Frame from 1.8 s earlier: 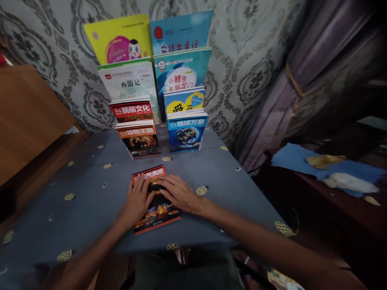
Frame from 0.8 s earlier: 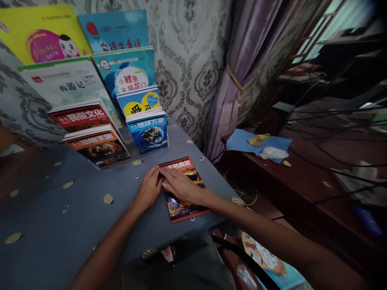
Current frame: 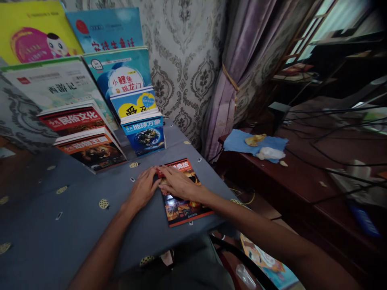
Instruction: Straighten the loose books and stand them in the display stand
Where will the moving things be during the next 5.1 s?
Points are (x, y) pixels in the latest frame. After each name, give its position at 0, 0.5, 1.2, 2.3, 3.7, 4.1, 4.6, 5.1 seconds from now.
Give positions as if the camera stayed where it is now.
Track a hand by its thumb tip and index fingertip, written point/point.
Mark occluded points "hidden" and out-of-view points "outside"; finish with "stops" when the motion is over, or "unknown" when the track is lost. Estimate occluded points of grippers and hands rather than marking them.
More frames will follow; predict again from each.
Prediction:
red and black book titled 名胜典故: (182, 189) (183, 191) (182, 189) (179, 201) (174, 216) (171, 208) (164, 206) (160, 203)
left hand: (159, 179)/(160, 171) (160, 179)/(160, 170) (181, 175)/(182, 167) (169, 201)/(166, 197) (173, 248)/(181, 224) (160, 228)/(168, 222) (139, 223)/(160, 214) (137, 212)/(147, 206)
right hand: (160, 185)/(156, 169) (183, 173)/(181, 162) (211, 199)/(200, 190) (197, 174)/(193, 175) (218, 240)/(207, 232) (205, 212)/(197, 203) (199, 199)/(187, 193) (185, 207)/(173, 207)

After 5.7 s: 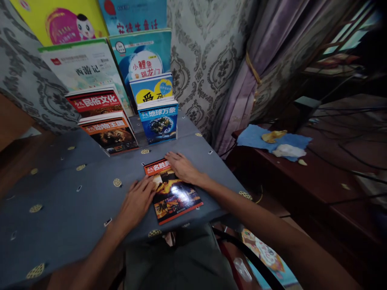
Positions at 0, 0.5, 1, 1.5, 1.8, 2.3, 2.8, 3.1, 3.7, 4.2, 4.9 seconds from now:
red and black book titled 名胜典故: (171, 188) (161, 188) (152, 185) (153, 183) (155, 181) (155, 182) (155, 182) (155, 184) (164, 177) (165, 176) (169, 174)
left hand: (153, 191)/(157, 186) (143, 179)/(155, 169) (164, 180)/(171, 172) (177, 180)/(171, 177) (176, 177)/(171, 178) (175, 175)/(171, 177) (177, 177)/(172, 178) (164, 177)/(167, 174) (156, 185)/(155, 175) (180, 197)/(178, 187) (179, 194)/(180, 188)
right hand: (171, 165)/(162, 159) (178, 157)/(172, 155) (174, 164)/(169, 158) (182, 159)/(177, 157) (185, 159)/(179, 157) (187, 156)/(180, 155) (184, 161)/(177, 158) (184, 165)/(177, 165) (169, 159)/(166, 160) (177, 166)/(169, 164) (192, 178)/(182, 176)

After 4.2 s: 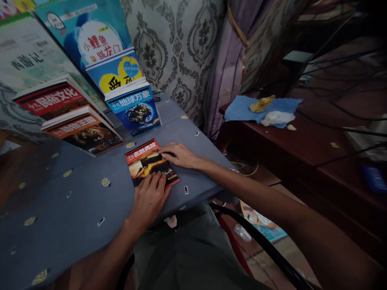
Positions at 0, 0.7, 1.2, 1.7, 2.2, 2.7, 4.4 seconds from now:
red and black book titled 名胜典故: (151, 168) (152, 166) (151, 167) (149, 169) (156, 169) stops
left hand: (168, 185)/(166, 175) (165, 183)/(167, 177) (163, 186)/(164, 177) (142, 186)/(139, 172) (150, 187)/(147, 175) (152, 187)/(147, 173) unknown
right hand: (162, 155)/(154, 154) (175, 165)/(166, 165) (181, 183)/(171, 182) (175, 183)/(167, 183) (123, 174)/(122, 168) (146, 154)/(144, 147) (135, 212)/(128, 199)

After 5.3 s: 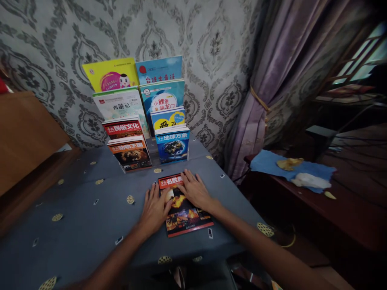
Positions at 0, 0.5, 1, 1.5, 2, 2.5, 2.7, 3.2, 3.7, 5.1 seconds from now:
red and black book titled 名胜典故: (183, 202) (188, 210) (186, 204) (165, 196) (167, 201) (151, 189) (149, 189) (141, 176) (130, 161) (131, 154)
left hand: (170, 200)/(169, 188) (174, 199)/(172, 185) (167, 182)/(169, 184) (140, 187)/(149, 195) (149, 208)/(149, 199) (134, 194)/(134, 189) (132, 195)/(133, 194) (128, 184)/(128, 181) (119, 170)/(119, 167) (119, 157)/(119, 156)
right hand: (179, 185)/(180, 174) (189, 207)/(190, 191) (196, 196)/(203, 179) (181, 194)/(177, 193) (183, 203)/(177, 199) (167, 191)/(165, 191) (166, 191)/(165, 194) (155, 174)/(155, 177) (142, 158)/(142, 160) (144, 149)/(141, 147)

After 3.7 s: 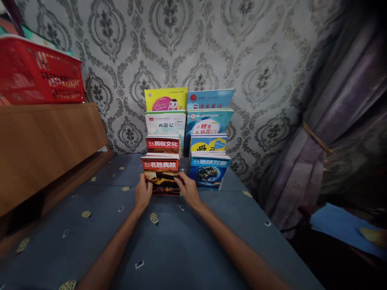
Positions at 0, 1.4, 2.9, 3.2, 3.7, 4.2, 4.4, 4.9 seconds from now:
red and black book titled 名胜典故: (161, 176) (164, 169) (163, 169) (163, 169) (164, 170) stops
left hand: (149, 182)/(149, 179) (152, 170)/(152, 169) (154, 165)/(158, 152) (152, 166)/(158, 153) (153, 166)/(160, 154) (153, 166)/(153, 152) (150, 166)/(141, 154) (150, 164)/(150, 152)
right hand: (175, 177)/(173, 179) (178, 168)/(175, 165) (177, 172)/(178, 171) (176, 173)/(177, 173) (176, 166)/(179, 158) (178, 167)/(177, 163) (178, 169)/(177, 167) (178, 169)/(177, 168)

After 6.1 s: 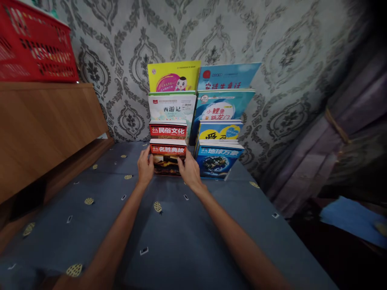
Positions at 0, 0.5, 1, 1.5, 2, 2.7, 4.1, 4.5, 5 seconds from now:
left hand: (152, 154)/(153, 144) (153, 153)/(153, 145) (153, 154)/(154, 145) (153, 154)/(152, 146) (152, 154)/(154, 147) (151, 153)/(154, 147) (153, 160)/(154, 154) (154, 157)/(154, 148) (154, 157)/(153, 148)
right hand: (180, 158)/(182, 148) (180, 159)/(182, 145) (178, 160)/(185, 144) (178, 160)/(186, 145) (177, 160)/(185, 146) (176, 161)/(185, 146) (180, 173)/(182, 159) (181, 163)/(183, 149) (182, 162)/(183, 149)

